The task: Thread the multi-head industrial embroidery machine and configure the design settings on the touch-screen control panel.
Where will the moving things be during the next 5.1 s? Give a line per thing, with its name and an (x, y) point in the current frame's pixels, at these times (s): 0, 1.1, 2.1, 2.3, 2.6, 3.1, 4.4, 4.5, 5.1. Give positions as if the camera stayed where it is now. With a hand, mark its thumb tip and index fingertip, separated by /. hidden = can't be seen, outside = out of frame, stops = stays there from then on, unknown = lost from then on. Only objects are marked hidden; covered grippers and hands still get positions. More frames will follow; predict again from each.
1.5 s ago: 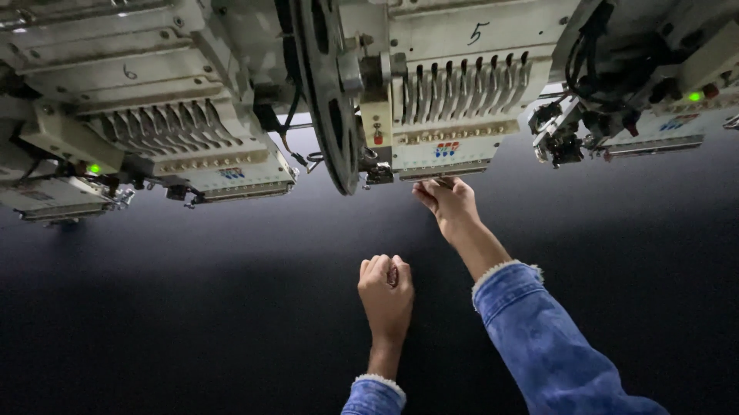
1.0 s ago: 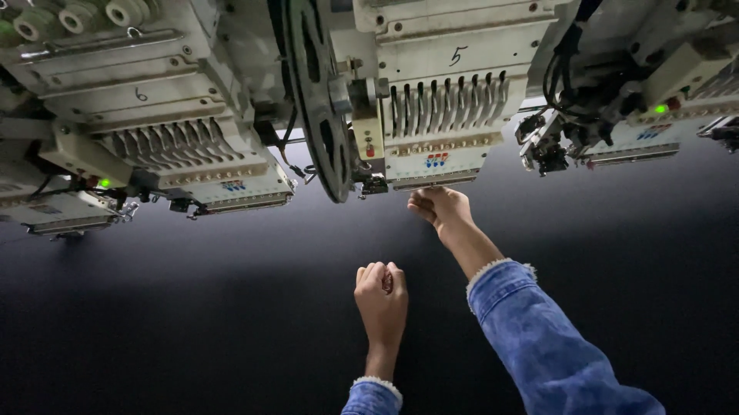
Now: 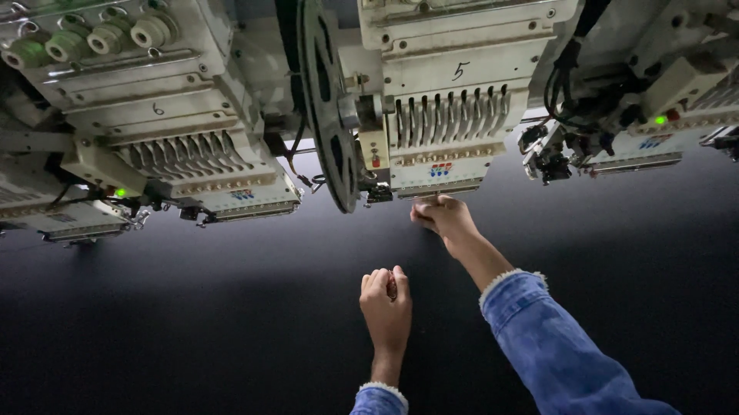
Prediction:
tangled bundle of pink and white thread: (391, 284) (448, 311) (433, 313) (419, 283) (423, 290) (434, 304) (430, 313) (429, 317) (417, 319)
left hand: (397, 270)/(398, 293) (443, 318)/(447, 329) (432, 338)/(443, 334) (407, 279)/(419, 283) (414, 268)/(425, 264) (417, 330)/(427, 312) (425, 271)/(436, 272) (422, 273)/(428, 274) (396, 318)/(399, 331)
right hand: (419, 206)/(415, 202) (435, 214)/(431, 219) (439, 225)/(431, 226) (433, 289)/(425, 295) (434, 350)/(429, 350) (440, 255)/(435, 259) (449, 365)/(433, 357) (453, 370)/(439, 363) (421, 185)/(427, 191)

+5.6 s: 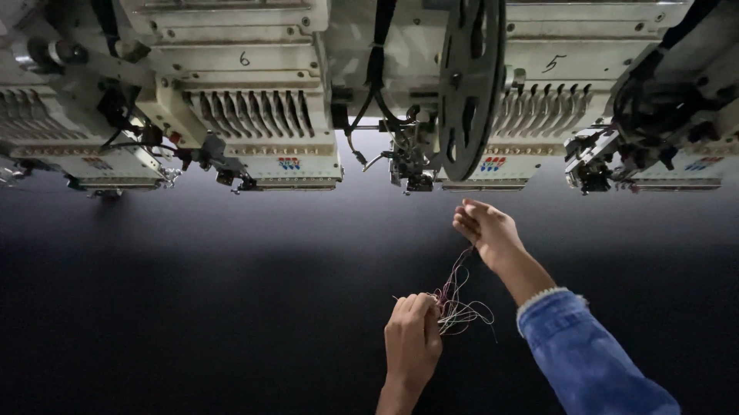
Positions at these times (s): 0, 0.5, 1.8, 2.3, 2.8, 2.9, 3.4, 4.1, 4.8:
tangled bundle of pink and white thread: (453, 309) (453, 307) hidden (464, 307) (449, 323) (459, 319) (471, 310) (461, 301) (454, 297)
right hand: (468, 207)/(464, 204) (456, 193)/(454, 190) (478, 222)/(465, 222) (455, 336)/(461, 338) (477, 227)/(463, 230) (471, 280)/(459, 293) (474, 272)/(459, 266) (464, 363)/(452, 351) (461, 328)/(450, 322)

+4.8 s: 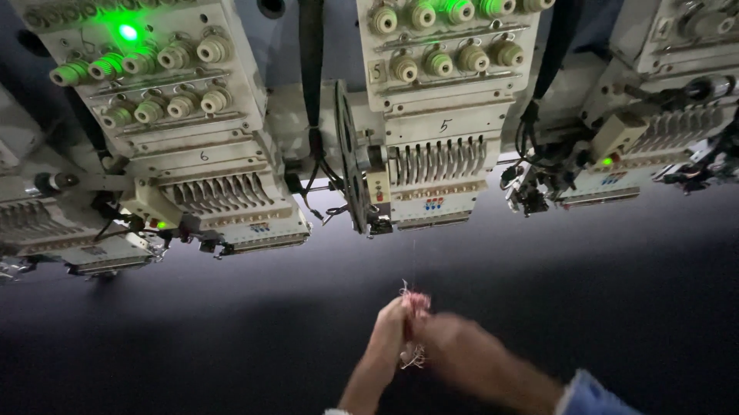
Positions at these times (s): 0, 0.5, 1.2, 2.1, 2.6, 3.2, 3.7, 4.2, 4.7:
tangled bundle of pink and white thread: (415, 325) (429, 345) (432, 339) (421, 360) (423, 352) (426, 349) (449, 358) (474, 368) (473, 348)
left hand: (406, 305)/(424, 306) (458, 373)/(461, 382) (417, 351)/(421, 359) (413, 358)/(412, 365) (413, 358)/(414, 364) (418, 356)/(419, 361) (507, 352)/(513, 357) (453, 354)/(450, 364) (432, 363)/(443, 355)
right hand: (424, 353)/(414, 349) (424, 239)/(419, 249) (412, 228)/(410, 229) (329, 253)/(347, 213) (351, 267)/(356, 249) (380, 270)/(394, 243) (508, 319)/(484, 385) (493, 364)/(488, 375) (525, 311)/(523, 301)

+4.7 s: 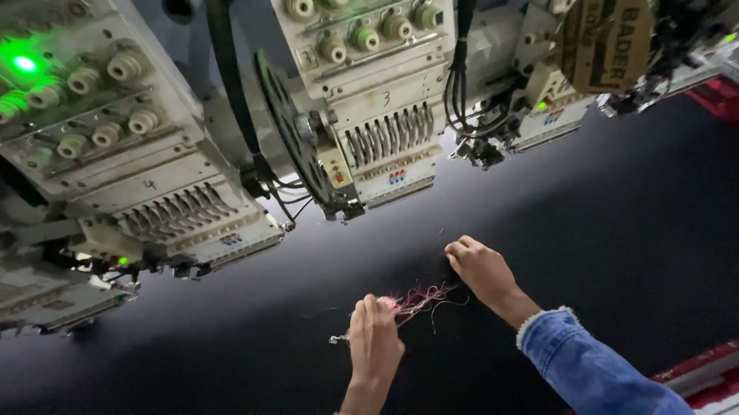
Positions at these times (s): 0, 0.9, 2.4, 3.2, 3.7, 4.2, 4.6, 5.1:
tangled bundle of pink and white thread: (410, 302) (386, 323) (420, 313) (409, 300) (417, 331) (408, 304) (419, 325) (402, 303)
left hand: (377, 325)/(384, 315) (359, 297)/(362, 298) (396, 279)/(410, 286) (390, 257)/(402, 253) (449, 355)/(441, 365) (388, 268)/(402, 258) (437, 343)/(436, 350) (397, 257)/(407, 257)
right hand: (448, 258)/(446, 250) (397, 214)/(392, 216) (432, 307)/(419, 305) (432, 378)/(426, 369) (408, 234)/(395, 239) unknown

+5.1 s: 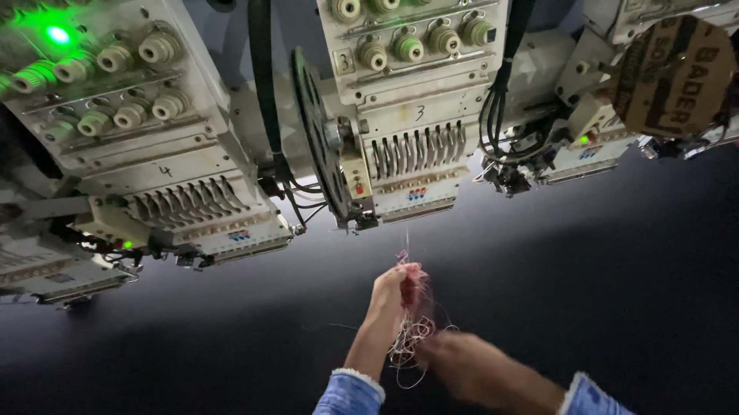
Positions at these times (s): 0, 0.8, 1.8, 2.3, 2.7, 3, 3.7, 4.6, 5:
tangled bundle of pink and white thread: (410, 323) (418, 328) (413, 341) (410, 340) (402, 354) (399, 347) (396, 363) (389, 327) (454, 282)
left hand: (411, 273)/(421, 275) (401, 294)/(417, 293) (399, 348)/(401, 356) (392, 351)/(395, 357) (366, 367)/(375, 364) (405, 351)/(382, 317) (472, 392)/(442, 336) (437, 305)/(454, 297) (494, 247)/(508, 262)
right hand: (441, 357)/(416, 355) (438, 396)/(423, 390) (395, 213)/(396, 216) (402, 209)/(393, 215) (394, 252)/(386, 250) (453, 350)/(433, 325) outside/(478, 397) (493, 280)/(491, 273) (517, 227)/(523, 222)

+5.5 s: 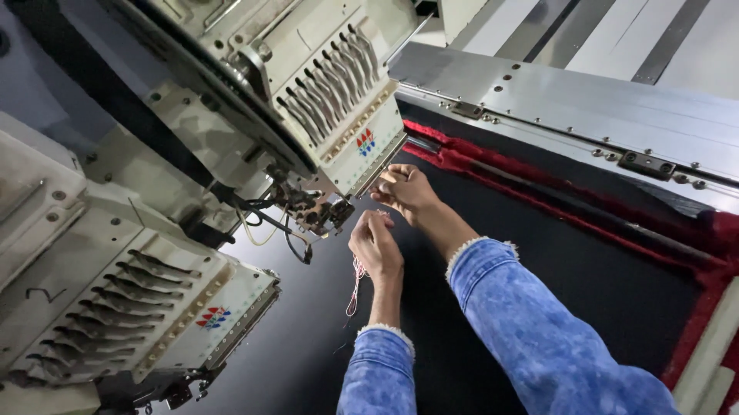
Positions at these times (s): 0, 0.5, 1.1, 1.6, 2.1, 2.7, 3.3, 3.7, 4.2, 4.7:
tangled bundle of pink and white thread: (357, 274) (361, 275) (356, 280) (353, 279) (351, 279) (351, 282) (363, 333) (382, 296) (393, 375) (377, 333)
left hand: (377, 217)/(392, 227) (382, 219)/(394, 232) (371, 221)/(386, 234) (367, 215)/(378, 220) (365, 219)/(378, 225) (359, 213)/(368, 217) (419, 338)/(438, 332) (374, 278)/(380, 273) (455, 402)/(466, 412) (369, 273)/(379, 273)
right hand: (376, 184)/(389, 169) (371, 188)/(377, 177) (375, 194)/(374, 200) (383, 175)/(380, 176) (381, 197)/(380, 186) (383, 214)/(380, 207) (388, 213)/(380, 225) (417, 357)/(406, 372) (383, 218)/(375, 225) (404, 326)/(409, 315)

